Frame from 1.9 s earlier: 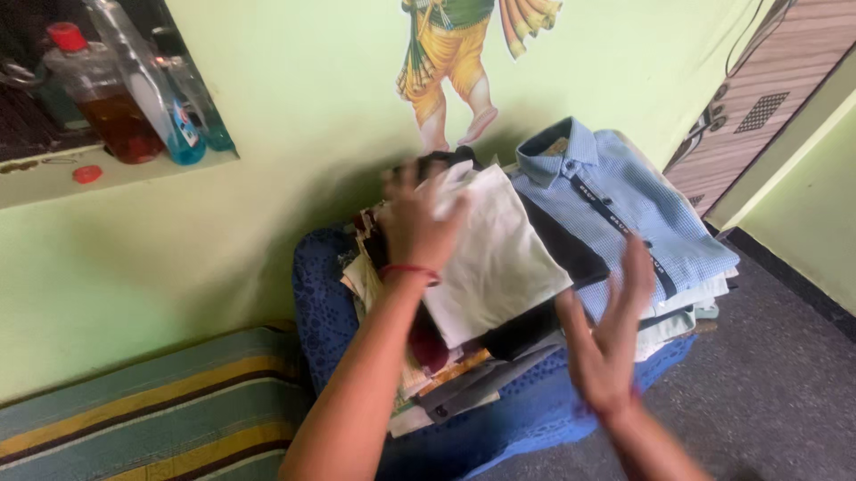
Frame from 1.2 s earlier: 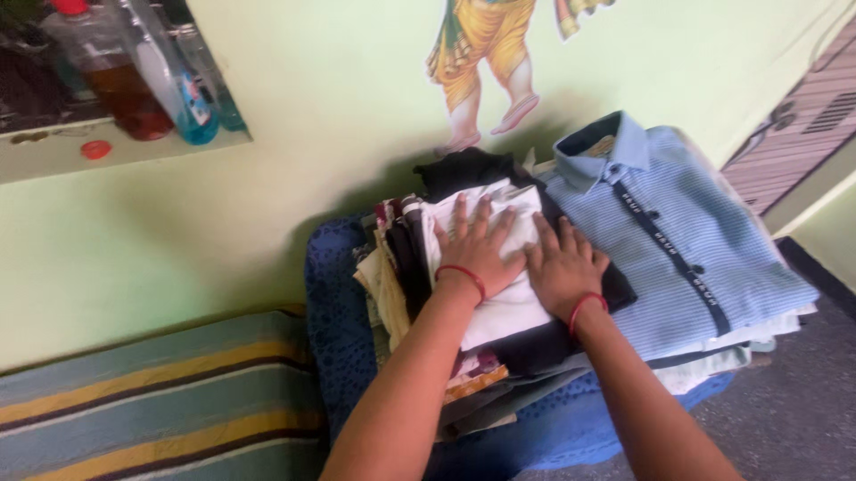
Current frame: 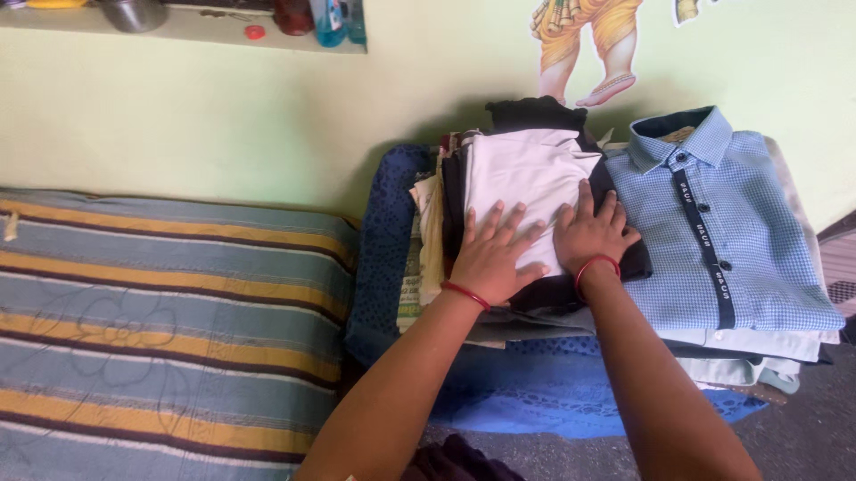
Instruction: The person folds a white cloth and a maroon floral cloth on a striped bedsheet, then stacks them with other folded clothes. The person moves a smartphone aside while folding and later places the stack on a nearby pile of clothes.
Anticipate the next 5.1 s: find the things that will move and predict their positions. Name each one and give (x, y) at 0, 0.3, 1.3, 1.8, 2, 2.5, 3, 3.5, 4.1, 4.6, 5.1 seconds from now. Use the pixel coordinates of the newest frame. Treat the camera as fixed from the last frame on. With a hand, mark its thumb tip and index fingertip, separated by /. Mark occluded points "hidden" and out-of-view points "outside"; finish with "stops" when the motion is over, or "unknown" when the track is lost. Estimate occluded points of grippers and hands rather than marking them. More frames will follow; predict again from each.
small dark coins: (213, 13) (213, 13) (213, 13) (213, 13) (213, 13) (213, 13) (213, 13) hidden hidden hidden (228, 2)
left hand: (543, 272)/(541, 225) (527, 302)/(522, 245) (317, 401)/(281, 358) (192, 415)/(153, 383) (170, 400)/(132, 363) (97, 326)/(56, 293) (61, 260)/(28, 233) (120, 215)/(97, 187) (127, 224)/(108, 198) (127, 228)/(107, 201) (122, 229)/(103, 205)
right hand: (566, 208)/(587, 182) (571, 201)/(593, 174) (328, 355)/(309, 326) (193, 409)/(160, 383) (171, 371)/(135, 356) (192, 164)/(172, 143) (205, 27)/outside (194, 14)/outside (194, 9)/outside (193, 10)/(217, 1) (250, 3)/outside

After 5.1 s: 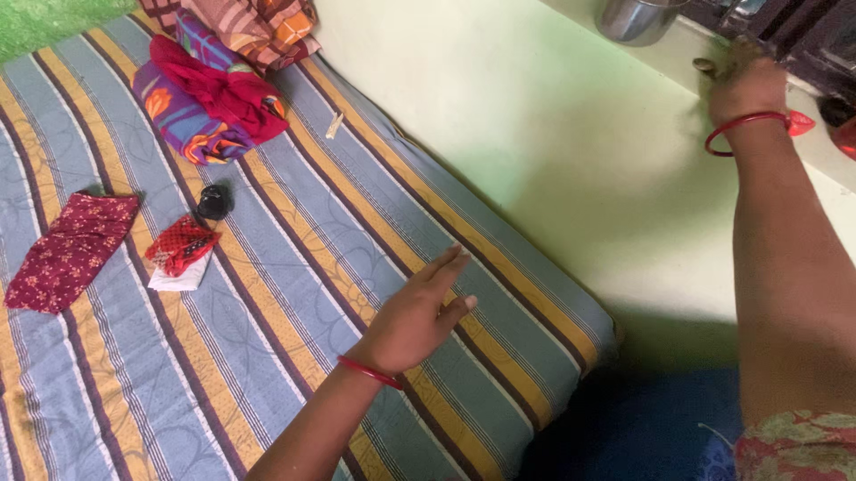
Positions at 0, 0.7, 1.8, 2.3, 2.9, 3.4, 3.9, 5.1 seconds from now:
small dark coins: (705, 65) (690, 73) hidden hidden hidden hidden hidden hidden
left hand: (474, 302)/(466, 254) (465, 306)/(456, 258) (263, 432)/(243, 428) outside outside outside outside outside
right hand: (717, 70)/(730, 57) (672, 99)/(678, 74) (308, 404)/(312, 403) outside outside outside outside outside

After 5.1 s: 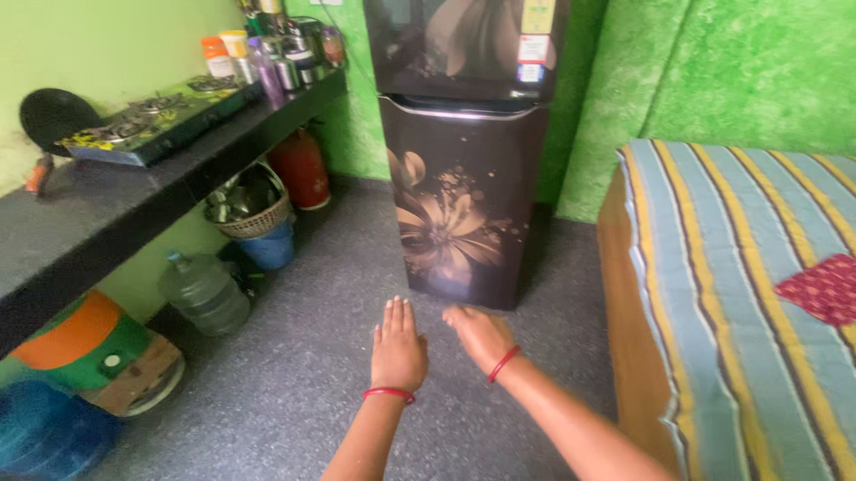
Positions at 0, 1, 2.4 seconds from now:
left hand: (423, 338)/(403, 300) (391, 162)/(377, 131) (348, 36)/(340, 14)
right hand: (457, 318)/(451, 313) (401, 133)/(398, 132) (340, 6)/(341, 6)

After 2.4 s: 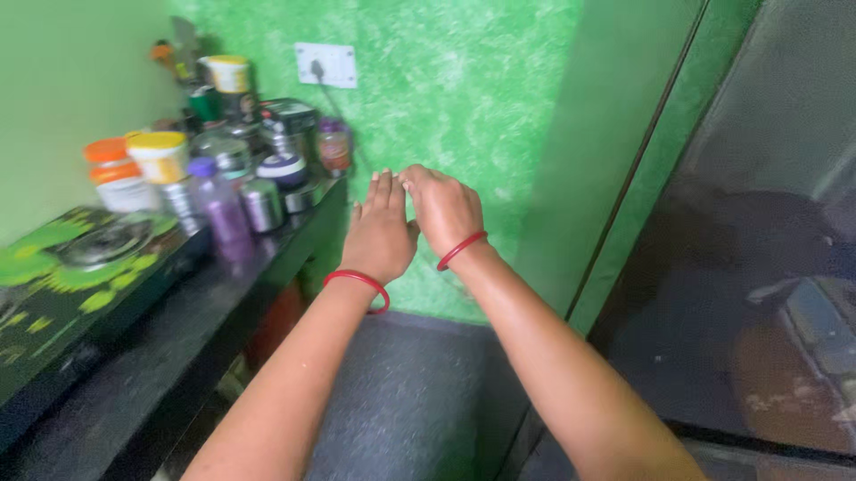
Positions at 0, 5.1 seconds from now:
left hand: (413, 225)/(395, 177) outside

